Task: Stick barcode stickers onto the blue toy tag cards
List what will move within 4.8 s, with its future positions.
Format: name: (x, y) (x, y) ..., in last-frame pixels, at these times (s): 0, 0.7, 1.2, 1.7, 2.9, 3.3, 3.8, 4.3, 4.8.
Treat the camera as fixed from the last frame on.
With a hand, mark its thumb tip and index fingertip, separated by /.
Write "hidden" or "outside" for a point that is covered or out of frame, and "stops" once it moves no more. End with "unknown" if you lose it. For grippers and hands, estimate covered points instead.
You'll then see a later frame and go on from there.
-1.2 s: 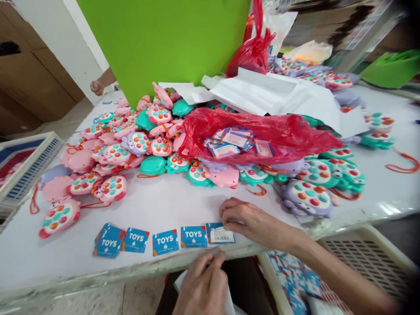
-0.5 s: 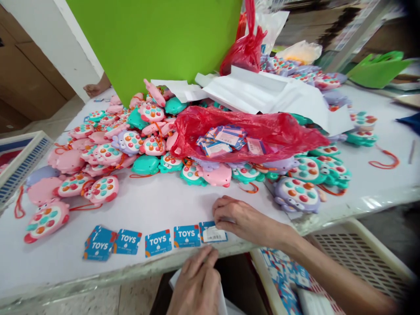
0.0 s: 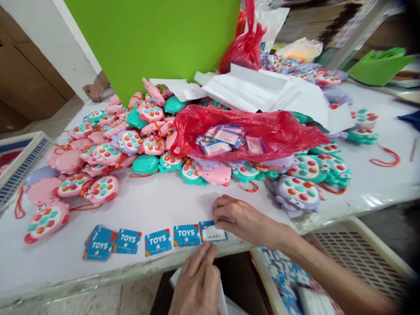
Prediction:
white sheet of barcode stickers: (221, 300) (223, 299) (222, 304) outside outside outside (202, 314) (204, 305) (203, 306)
white barcode sticker: hidden hidden hidden hidden hidden (214, 314) (186, 240) stops
left hand: (203, 279)/(220, 269) (205, 276)/(220, 269) (210, 285)/(220, 262) (199, 290)/(211, 262) outside/(170, 313) outside (176, 294)/(186, 293) (178, 286)/(188, 287) (179, 284)/(187, 288)
right hand: (217, 223)/(221, 231) (218, 221)/(220, 228) (203, 217)/(205, 195) (229, 236)/(221, 219) outside (223, 303)/(218, 306) (190, 231)/(189, 241) stops

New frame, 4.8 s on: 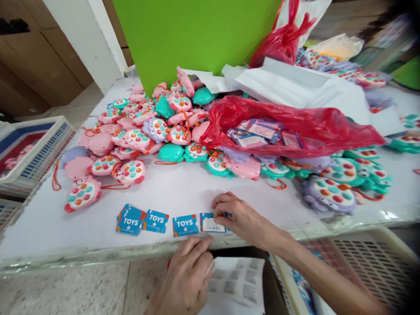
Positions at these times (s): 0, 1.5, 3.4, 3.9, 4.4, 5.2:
blue TOYS tag card: (212, 222) (212, 222) (209, 223) (225, 201) hidden hidden
white sheet of barcode stickers: (233, 284) (233, 279) hidden hidden outside outside
white barcode sticker: (213, 225) hidden (211, 225) (226, 204) hidden hidden
right hand: (216, 218)/(218, 226) (205, 213)/(205, 194) (215, 223)/(207, 218) (231, 199)/(223, 196) (237, 294)/(227, 290) outside

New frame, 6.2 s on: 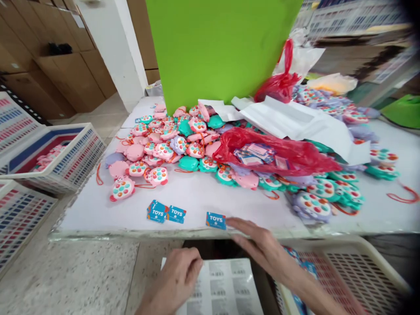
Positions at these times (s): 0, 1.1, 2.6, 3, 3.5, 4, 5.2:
white sheet of barcode stickers: (213, 287) (218, 276) (212, 257) (213, 259) (212, 259) (213, 260) hidden
left hand: (197, 259)/(198, 275) (201, 252)/(203, 264) (206, 248)/(212, 251) stops
right hand: (231, 239)/(222, 228) (242, 249)/(237, 253) (224, 216)/(223, 221) (224, 216)/(222, 221) (217, 212)/(219, 194) (226, 208)/(227, 194) (219, 227)/(212, 217)

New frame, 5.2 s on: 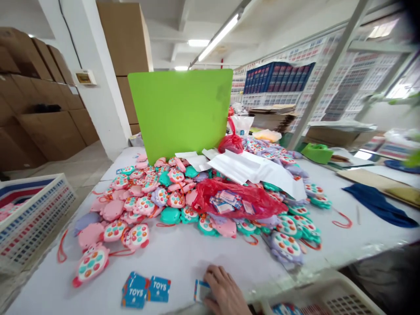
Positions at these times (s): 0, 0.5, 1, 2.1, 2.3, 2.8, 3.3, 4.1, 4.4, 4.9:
blue TOYS tag card: (203, 291) (211, 287) hidden hidden hidden hidden hidden hidden hidden hidden
blue TOYS tag card: (159, 289) (159, 289) (159, 289) (218, 282) (214, 280) (219, 282) stops
right hand: (213, 296)/(204, 284) (216, 272)/(212, 275) (177, 279)/(171, 262) (227, 297)/(216, 278) (219, 305)/(208, 282) outside outside outside (232, 281)/(231, 286) (223, 267)/(224, 275)

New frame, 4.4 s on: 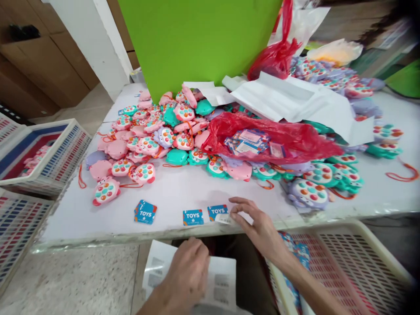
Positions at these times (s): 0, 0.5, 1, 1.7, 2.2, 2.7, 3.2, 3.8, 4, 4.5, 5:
white sheet of barcode stickers: (210, 280) (186, 265) (187, 263) (187, 263) (188, 263) (189, 263) (186, 265) (191, 280) (182, 283) (191, 277) (195, 276)
left hand: (204, 255)/(208, 264) (216, 257)/(224, 253) (219, 256)/(225, 251) (218, 255)/(224, 250) (219, 251)/(223, 250) (217, 252)/(223, 245) (214, 255)/(220, 252) (176, 263)/(179, 263) (144, 276)/(141, 259) (142, 288)/(137, 264) (156, 288)/(153, 264)
right hand: (234, 218)/(231, 221) (225, 205)/(224, 211) (224, 206)/(224, 212) (223, 206)/(224, 213) (222, 206)/(223, 213) (217, 206)/(217, 185) (230, 203)/(226, 192) (217, 269)/(219, 277) (220, 269)/(221, 278) (226, 266)/(229, 243) (230, 271)/(228, 249)

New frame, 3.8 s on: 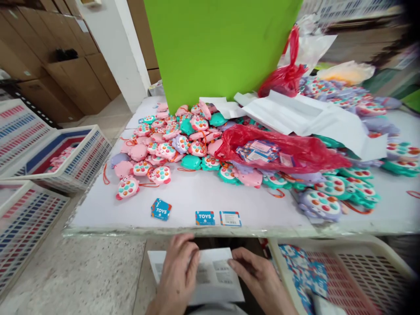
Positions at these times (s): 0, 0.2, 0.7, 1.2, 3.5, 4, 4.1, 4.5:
white sheet of barcode stickers: (203, 273) (194, 277) (202, 274) (206, 274) outside outside outside outside
left hand: (191, 253)/(194, 254) (161, 262)/(158, 249) (160, 271)/(154, 254) (173, 273)/(168, 255) outside (217, 303)/(210, 313) (215, 301)/(209, 311) (199, 291)/(191, 307)
right hand: (230, 262)/(230, 272) (231, 264)/(232, 274) (237, 264)/(239, 244) (241, 268)/(239, 249) outside outside unknown

